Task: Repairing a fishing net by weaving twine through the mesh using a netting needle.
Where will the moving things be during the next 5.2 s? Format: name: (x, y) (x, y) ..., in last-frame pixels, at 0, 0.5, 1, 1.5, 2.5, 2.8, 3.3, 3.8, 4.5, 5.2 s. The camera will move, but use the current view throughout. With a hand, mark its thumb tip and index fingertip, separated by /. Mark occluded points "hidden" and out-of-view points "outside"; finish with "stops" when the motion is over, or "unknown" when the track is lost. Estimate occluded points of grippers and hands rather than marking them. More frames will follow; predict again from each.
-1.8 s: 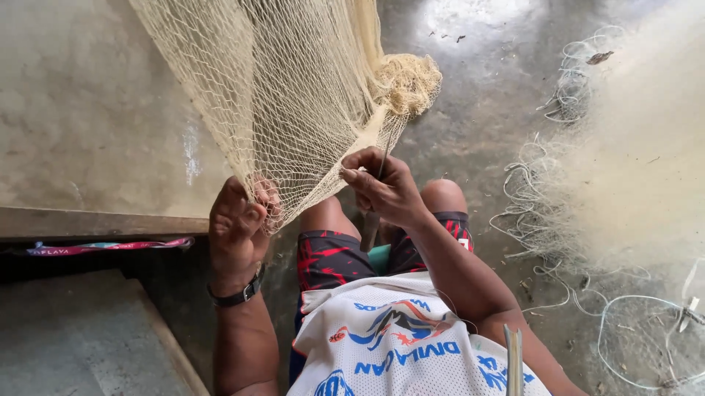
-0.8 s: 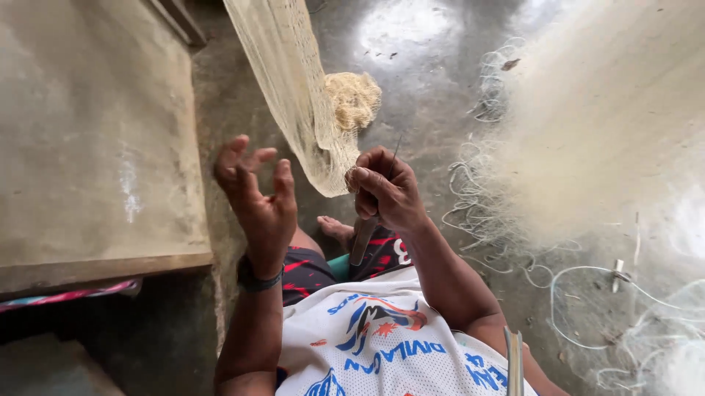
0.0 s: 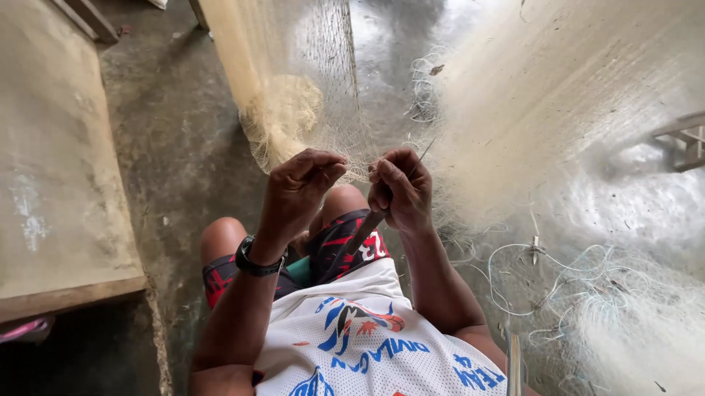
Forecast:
beige fishing net: (292, 93) (267, 102) (257, 101) (265, 108) (259, 111) (261, 109) (254, 104) (251, 101) (241, 97) (248, 96)
pointed knife: (380, 209) (346, 217) (367, 182) (318, 202) (322, 199) (323, 200) (313, 240) (347, 193) (310, 218) (314, 206)
left hand: (340, 167)/(343, 161) (294, 186)/(295, 177) (292, 192)/(296, 189) (303, 199)/(303, 195) (315, 206)/(314, 200) (316, 206)/(314, 203) (304, 197)/(306, 197) (283, 205)/(282, 187) (226, 206)/(237, 205) (244, 212)/(251, 218)
right hand: (385, 163)/(383, 161) (344, 169)/(344, 169) (324, 184)/(339, 173) (309, 216)/(320, 200) (325, 197)/(327, 222) (324, 197)/(329, 224) (321, 234)/(326, 259) (325, 188)/(324, 199) (281, 195)/(277, 195) (279, 215)/(296, 204)

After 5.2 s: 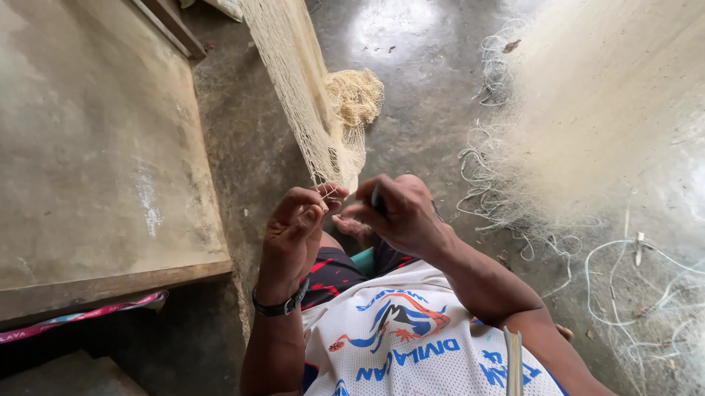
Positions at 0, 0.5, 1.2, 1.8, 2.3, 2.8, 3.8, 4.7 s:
beige fishing net: (315, 97) (326, 93) (323, 96) (323, 94) (323, 89) (316, 78) (318, 79) (317, 84)
pointed knife: (378, 200) (354, 195) (359, 196) (378, 194) (393, 193) (415, 190) (394, 176) (395, 181)
left hand: (314, 206)/(320, 211) (341, 204)/(345, 202) (347, 202)/(354, 201) (356, 197)/(361, 195) (378, 196)/(374, 172) (385, 186)/(386, 175) (384, 192)/(385, 189) (390, 192)/(387, 191)
right hand: (345, 209)/(361, 198) (357, 203)/(352, 206) (364, 199)/(375, 224) (371, 195)/(379, 216) (396, 193)/(395, 225) (417, 181)/(401, 212) (393, 185)/(396, 196) (399, 177)/(410, 212)

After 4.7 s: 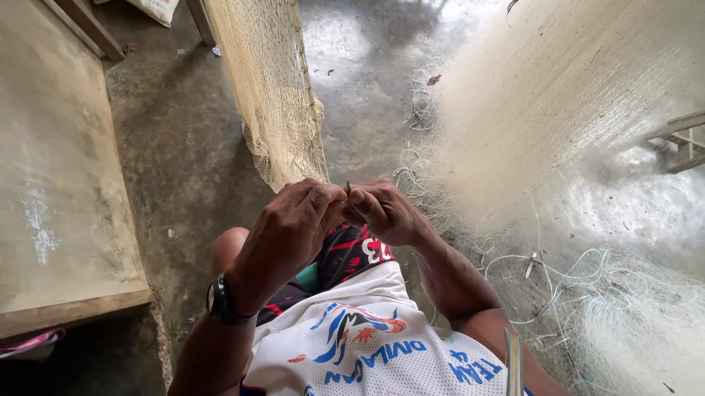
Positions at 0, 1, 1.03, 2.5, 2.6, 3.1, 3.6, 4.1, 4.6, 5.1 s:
beige fishing net: (275, 97) (278, 96) (277, 98) (263, 111) (267, 113) (299, 109) (303, 115) (257, 120) (258, 151) (248, 148)
pointed knife: (349, 194) (384, 228) (377, 223) (317, 208) (330, 202) (376, 208) (388, 202) (349, 192) (355, 194) (356, 191)
left hand: (349, 203)/(346, 202) (305, 188)/(302, 167) (301, 185)/(299, 166) (245, 198)/(246, 183) (250, 193)/(250, 179) (287, 167)/(290, 168) (244, 166)/(250, 166) (196, 207)/(195, 205) (216, 202)/(212, 199) (166, 214)/(161, 220)
right hand: (354, 190)/(364, 224) (391, 166)/(382, 164) (376, 167)/(367, 161) (290, 183)/(283, 182) (306, 175)/(299, 172) (374, 167)/(370, 166) (376, 156)/(373, 159) (323, 160)/(323, 163) (326, 161)/(328, 167) (326, 158)/(332, 167)

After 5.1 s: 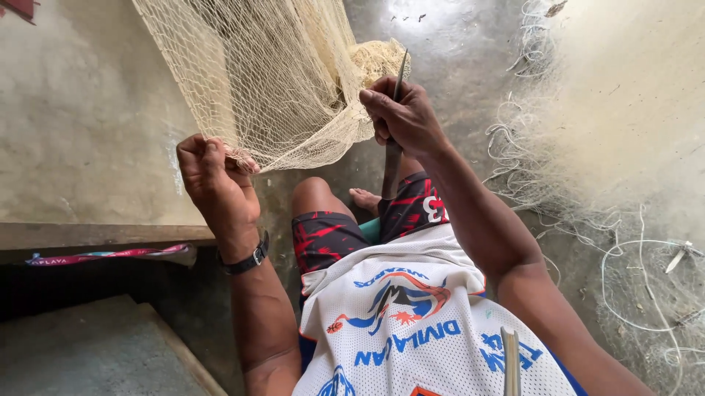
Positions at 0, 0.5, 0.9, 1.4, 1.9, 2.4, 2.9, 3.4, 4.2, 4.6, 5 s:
beige fishing net: (281, 82) (278, 89) (279, 87) (276, 88) (273, 87) (252, 92) (251, 92) (266, 89) (281, 72) (283, 68) (290, 67)
pointed knife: (395, 130) (381, 121) (377, 121) (319, 179) (324, 173) (322, 149) (322, 139) (348, 124) (382, 109) (382, 111) (381, 117)
left hand: (215, 142)/(212, 147) (248, 154)/(243, 137) (264, 165)/(266, 166) (264, 169)/(266, 168) (249, 163)/(246, 159) (232, 175)/(222, 171) (218, 175)/(202, 167) (223, 149)/(212, 146) (239, 119)/(230, 118) (251, 118)/(237, 119) (272, 116)/(259, 116)
right hand: (362, 93)/(371, 104) (347, 86)/(357, 95) (342, 86)/(350, 89) (280, 169)/(270, 158) (290, 158)/(283, 155) (285, 133)/(282, 115) (287, 119)/(286, 119) (316, 94)/(320, 98) (355, 74)/(358, 79) (355, 77)/(358, 83) (355, 82)/(358, 87)

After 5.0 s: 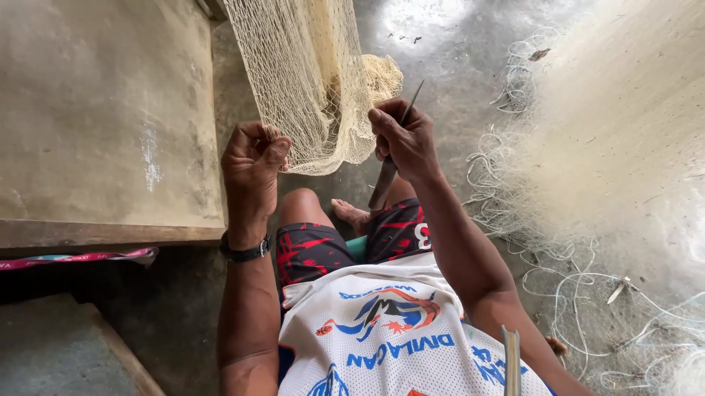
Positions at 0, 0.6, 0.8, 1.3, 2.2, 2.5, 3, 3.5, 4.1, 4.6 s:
beige fishing net: (311, 88) (310, 82) (309, 84) (309, 86) (302, 92) (303, 93) (283, 92) (283, 96) (322, 92) (335, 90)
pointed knife: (393, 148) (398, 149) (399, 148) (399, 148) (385, 143) (382, 143) (320, 171) (318, 166) (381, 182) (395, 195)
left hand: (286, 137)/(272, 134) (281, 132)/(268, 131) (283, 134)/(270, 133) (288, 139)/(271, 134) (271, 151)/(273, 148) (283, 167)/(279, 153) (266, 183)/(267, 178) (271, 191)/(262, 170) (309, 170)/(265, 147) (365, 181)/(347, 161)
right hand: (373, 111)/(373, 116) (377, 110)/(377, 114) (381, 108)/(381, 112) (378, 108)/(378, 112) (353, 121)/(358, 115) (355, 118)/(357, 110) (293, 177)/(282, 163) (287, 176)/(282, 171) (342, 178)/(344, 173) (366, 176)/(367, 171)

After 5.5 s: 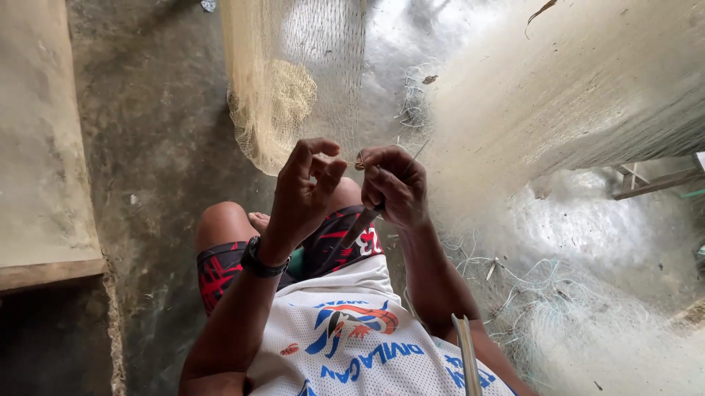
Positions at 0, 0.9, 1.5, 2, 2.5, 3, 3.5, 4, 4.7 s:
beige fishing net: (289, 93) (288, 78) (275, 81) (244, 81) (240, 94) (235, 102) (239, 106) (236, 111) (247, 103)
pointed knife: (374, 209) (359, 193) (326, 184) (281, 189) (278, 198) (281, 204) (288, 208) (287, 209) (346, 261)
left hand: (341, 162)/(336, 150) (315, 150)/(312, 144) (249, 162)/(245, 161) (200, 182)/(190, 173) (218, 206)/(205, 191) (226, 213)/(218, 210) (212, 220)/(215, 224) (213, 222)/(216, 224) (212, 230)/(212, 226)
right hand: (369, 166)/(368, 159) (336, 179)/(336, 172) (296, 161)/(295, 155) (240, 176)/(236, 168) (235, 202)/(233, 190) (238, 210)/(234, 196) (246, 210)/(236, 196) (246, 205)/(236, 192) (319, 235)/(307, 223)

